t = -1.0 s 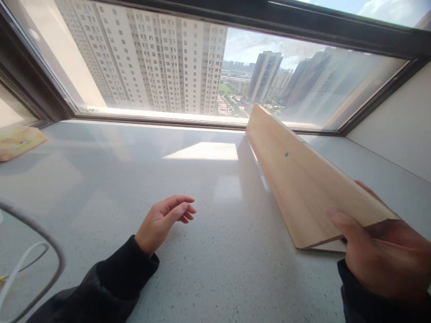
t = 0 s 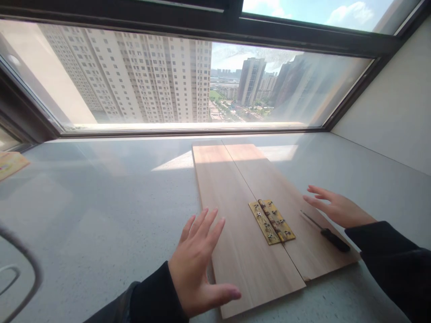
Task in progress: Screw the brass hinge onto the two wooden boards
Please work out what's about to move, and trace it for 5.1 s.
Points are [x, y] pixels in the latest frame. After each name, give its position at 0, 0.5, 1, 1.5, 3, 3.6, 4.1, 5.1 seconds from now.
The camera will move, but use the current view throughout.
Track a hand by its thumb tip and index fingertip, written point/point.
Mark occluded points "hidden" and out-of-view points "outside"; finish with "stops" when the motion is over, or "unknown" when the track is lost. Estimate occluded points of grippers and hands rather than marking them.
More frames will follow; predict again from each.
two wooden boards joined by a brass hinge: [257, 203] [249, 206] [248, 207] [254, 203] stops
black-handled screwdriver: [327, 234] [327, 234] [327, 236] [313, 168] [297, 193] stops
left hand: [241, 290]/[225, 218] [220, 318]/[220, 251] [220, 214]/[209, 202] [215, 192]/[208, 181] stops
right hand: [302, 194]/[302, 191] [297, 203]/[286, 193] [310, 237]/[319, 232] [303, 176]/[298, 172] [290, 195]/[270, 189] [281, 199]/[282, 195] [281, 200]/[276, 197] [279, 194]/[292, 195]

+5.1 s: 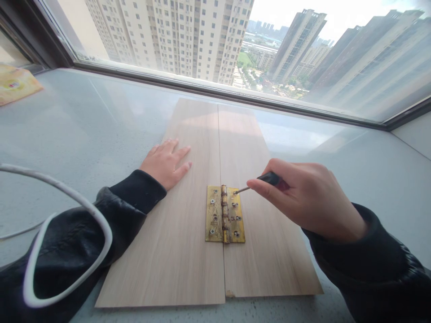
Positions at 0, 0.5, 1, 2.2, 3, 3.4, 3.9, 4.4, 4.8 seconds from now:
black-handled screwdriver: [259, 182] [258, 185] [258, 180] [254, 187] [252, 183] [250, 181] [252, 181] [248, 187] [248, 188]
right hand: [248, 180]/[270, 187] [252, 187]/[267, 191] [251, 178]/[273, 185] [254, 192]/[255, 185] [244, 184]/[252, 186] [245, 186]/[243, 180] [260, 159]/[259, 173] [258, 164]/[261, 187] [257, 172]/[258, 182]

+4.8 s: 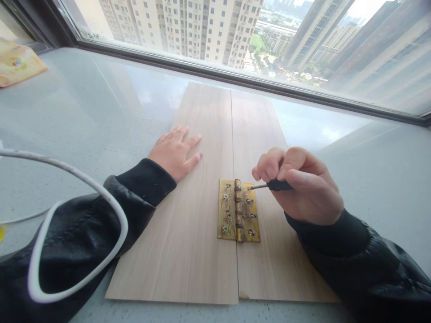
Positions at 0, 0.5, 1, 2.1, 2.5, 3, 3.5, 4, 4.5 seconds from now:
black-handled screwdriver: [273, 185] [277, 184] [275, 176] [277, 180] [274, 180] [276, 178] [279, 172] [277, 179] [284, 177]
right hand: [289, 167]/[286, 179] [289, 165]/[292, 183] [287, 143]/[279, 175] [305, 160]/[264, 179] [286, 184]/[276, 165] [297, 176]/[260, 170] [308, 158]/[269, 171] [301, 178]/[280, 167] [322, 157]/[279, 171]

